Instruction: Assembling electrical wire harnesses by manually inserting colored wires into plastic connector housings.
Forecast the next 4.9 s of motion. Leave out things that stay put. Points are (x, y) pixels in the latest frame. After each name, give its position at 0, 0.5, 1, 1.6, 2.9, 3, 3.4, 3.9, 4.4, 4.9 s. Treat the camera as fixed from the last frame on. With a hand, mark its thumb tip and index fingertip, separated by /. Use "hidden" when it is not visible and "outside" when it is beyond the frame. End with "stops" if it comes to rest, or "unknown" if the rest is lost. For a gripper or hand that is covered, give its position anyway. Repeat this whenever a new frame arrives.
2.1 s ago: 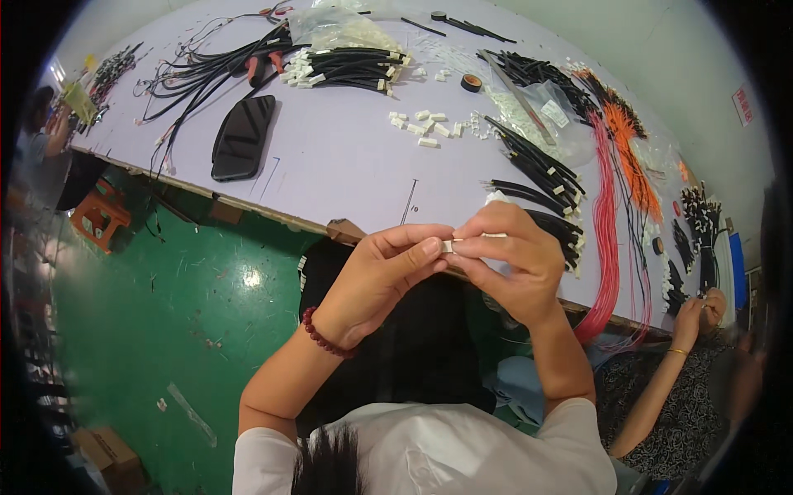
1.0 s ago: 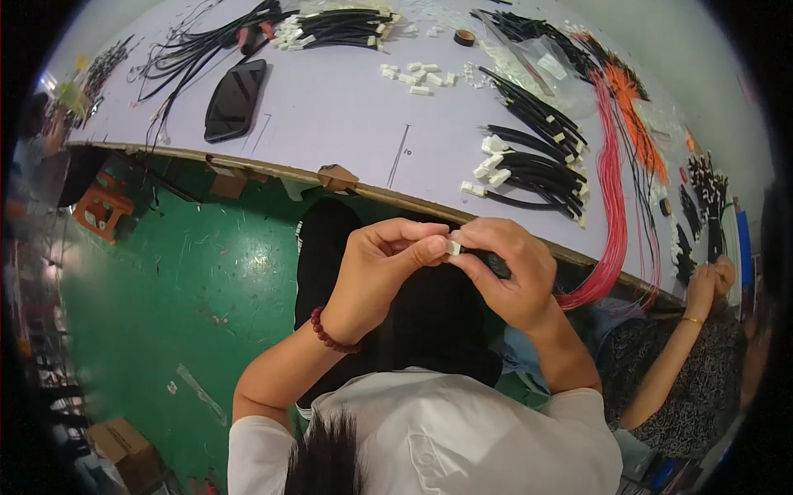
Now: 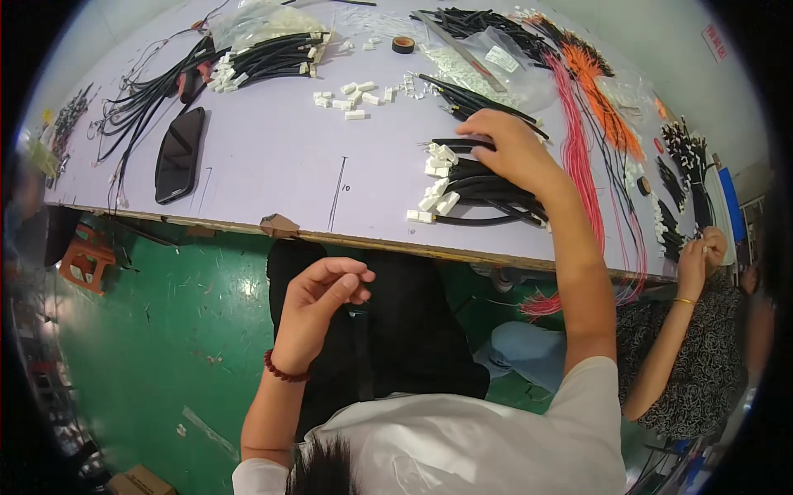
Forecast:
left hand: (350, 278)/(358, 271) (333, 289)/(340, 281) (281, 294)/(282, 289) (243, 370)/(238, 363) (337, 459)/(341, 455) (335, 456)/(340, 452) (333, 443)/(338, 440) (323, 452)/(330, 453) (300, 374)/(297, 375) (249, 369)/(244, 365)
right hand: (476, 145)/(466, 129) (477, 132)/(469, 116) (401, 320)/(390, 320) (425, 310)/(422, 311) (469, 313)/(467, 310) (463, 312)/(462, 310) (465, 304)/(465, 302) (463, 305)/(462, 308) (474, 310)/(475, 311) (491, 328)/(493, 326)

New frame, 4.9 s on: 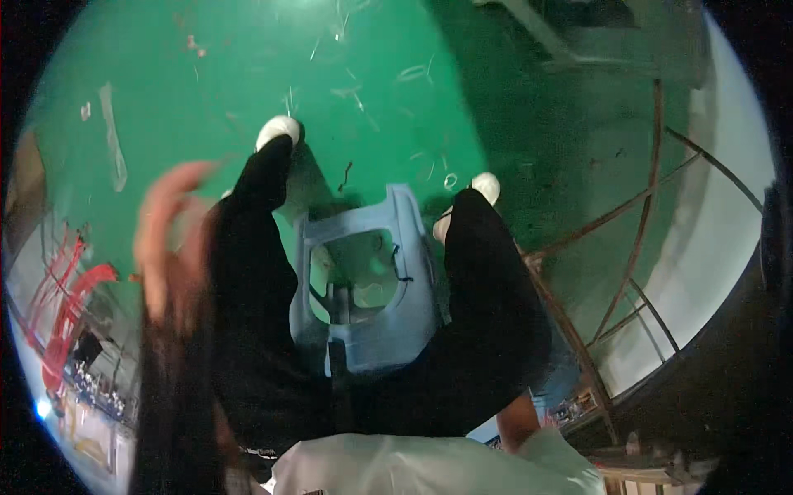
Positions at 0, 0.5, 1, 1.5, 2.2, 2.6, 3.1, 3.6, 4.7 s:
left hand: (193, 228)/(187, 200) (407, 284)/(383, 294) (370, 236)/(365, 215) (525, 379)/(524, 345) unknown
right hand: (473, 351)/(472, 347) (488, 383)/(486, 378) (496, 405)/(498, 400) outside (648, 485)/(659, 480) (663, 469)/(670, 471) outside outside outside

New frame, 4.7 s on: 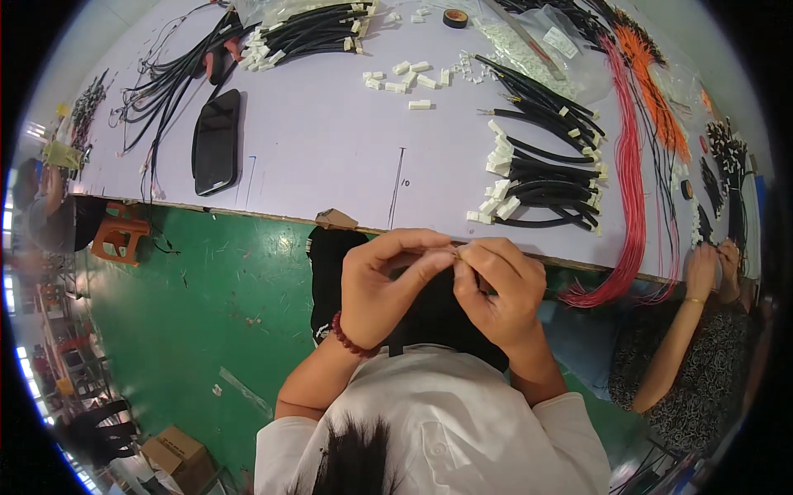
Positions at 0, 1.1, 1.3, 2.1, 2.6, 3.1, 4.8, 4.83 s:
black sleeved cable: (483, 280) (482, 269) (483, 268) (529, 247) (488, 275) (469, 287) (480, 279) (480, 280)
white connector housing: (420, 105) (420, 105) (420, 105) (430, 183) (435, 247) (414, 246) (430, 272) (429, 271)
left hand: (444, 261)/(447, 238) (429, 255)/(432, 229) (435, 257)/(439, 247) (420, 124)/(429, 104) (436, 256)/(437, 243) (398, 240)/(420, 219) (434, 275)/(428, 262) (433, 275)/(428, 261)
right hand: (466, 260)/(468, 253) (456, 261)/(453, 261) (452, 263)/(451, 260) (508, 221)/(503, 225) (473, 257)/(468, 254) (453, 275)/(451, 276) stops

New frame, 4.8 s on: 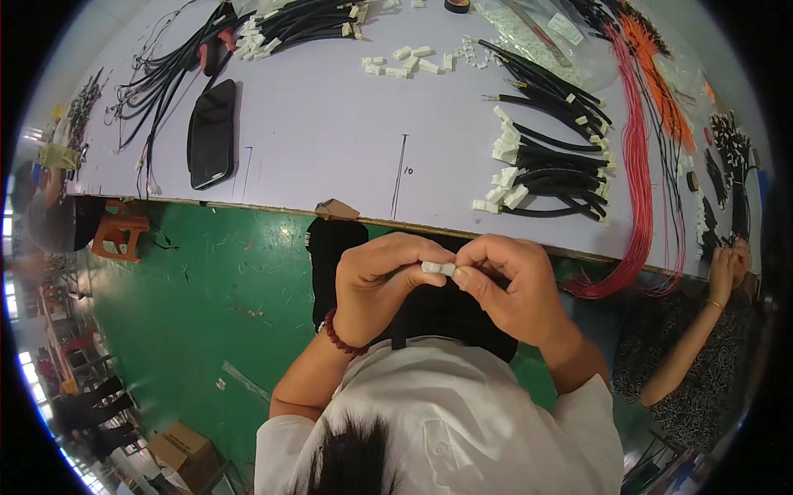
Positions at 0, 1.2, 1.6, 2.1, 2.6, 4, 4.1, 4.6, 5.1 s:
black sleeved cable: (493, 280) (507, 219) (482, 182) (482, 175) (518, 240) (519, 254) (520, 254) (526, 270) (548, 155)
white connector housing: (437, 269) (426, 205) (407, 150) (403, 167) (457, 245) (466, 252) (466, 252) (481, 260) (510, 143)
left hand: (442, 273)/(437, 258) (428, 208)/(431, 197) (409, 156)/(417, 147) (406, 170)/(417, 153) (457, 247)/(472, 232) (449, 248)/(456, 218) (451, 249)/(455, 218) (473, 262)/(474, 231) (413, 89)/(416, 68)
right hand: (458, 273)/(462, 272) (472, 208)/(468, 196) (477, 67)/(477, 60) (469, 107)/(473, 91) (471, 256)/(474, 228) (477, 260)/(490, 242) (477, 260)/(490, 242) (482, 276)/(489, 246) (525, 162)/(526, 140)

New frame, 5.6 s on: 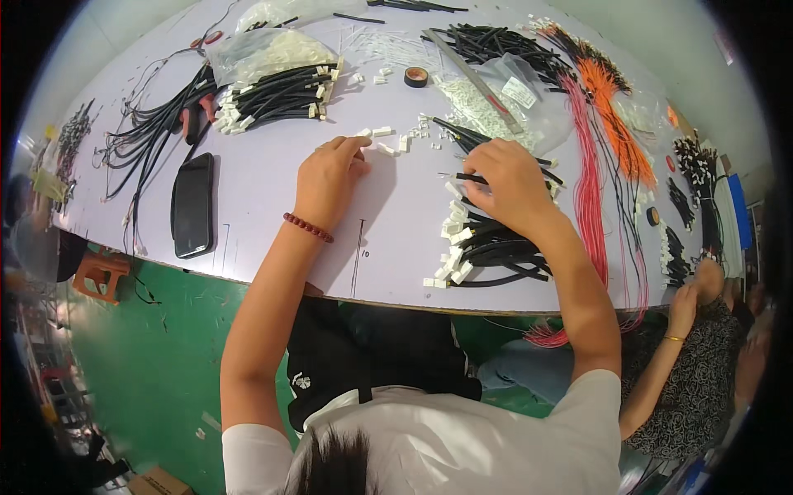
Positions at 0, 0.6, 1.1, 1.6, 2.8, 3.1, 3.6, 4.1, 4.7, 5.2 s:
black sleeved cable: (478, 179) (479, 313) (433, 358) (423, 360) (429, 356) (426, 355) (425, 358) (423, 363) (424, 358) (422, 350)
white connector housing: hidden (404, 329) hidden hidden (378, 335) (387, 337) (372, 340) (377, 347) (389, 354) (379, 345)
left hand: (363, 165)/(367, 145) (403, 310)/(426, 309) (399, 336)/(400, 334) (399, 346)/(398, 342) (387, 348)/(390, 320) (383, 344)/(388, 318) (380, 351)/(377, 324) (391, 363)/(374, 342) (400, 370)/(396, 353) (395, 358)/(382, 340)
right hand: (472, 180)/(473, 172) (453, 314)/(457, 311) (418, 356)/(427, 343) (414, 349)/(413, 345) (418, 347)/(419, 347) (419, 345)/(421, 345) (415, 349)/(417, 351) (410, 357)/(414, 355) (407, 355)/(412, 353) (404, 350)/(406, 344)

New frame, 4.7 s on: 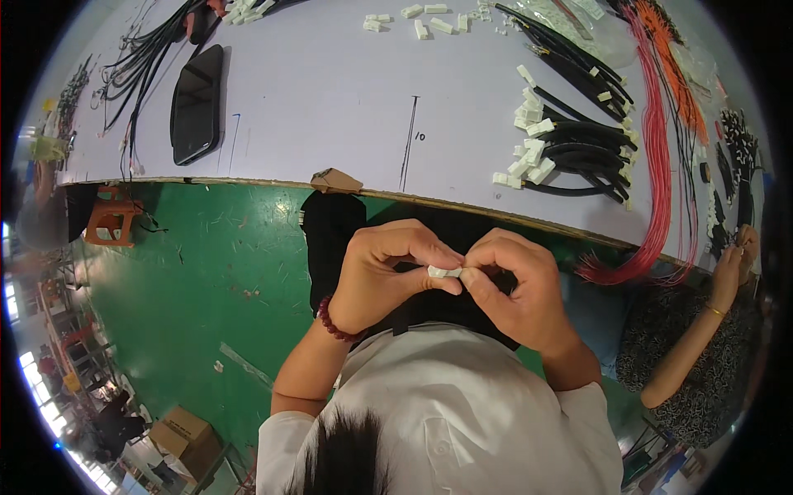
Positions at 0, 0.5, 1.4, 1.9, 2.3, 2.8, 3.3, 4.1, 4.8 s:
black sleeved cable: (498, 278) (502, 266) (494, 204) (491, 129) (492, 141) (479, 134) (458, 85) (468, 272) (442, 255)
white connector housing: (444, 272) (434, 259) (407, 165) (412, 150) (416, 164) (403, 162) hidden hidden hidden
left hand: (455, 293)/(452, 271) (453, 276)/(439, 252) (421, 172)/(419, 155) (407, 144)/(417, 135) (404, 160)/(421, 146) (394, 161)/(404, 148) (413, 121)/(419, 105) (430, 291)/(440, 265) (422, 270)/(426, 250)
right hand: (468, 274)/(474, 272) (469, 267)/(469, 258) (524, 130)/(516, 109) (505, 36)/(506, 35) (515, 32)/(508, 24) (470, 20)/(465, 18) (482, 18)/(483, 12) (487, 242)/(493, 246) (436, 272)/(425, 262)

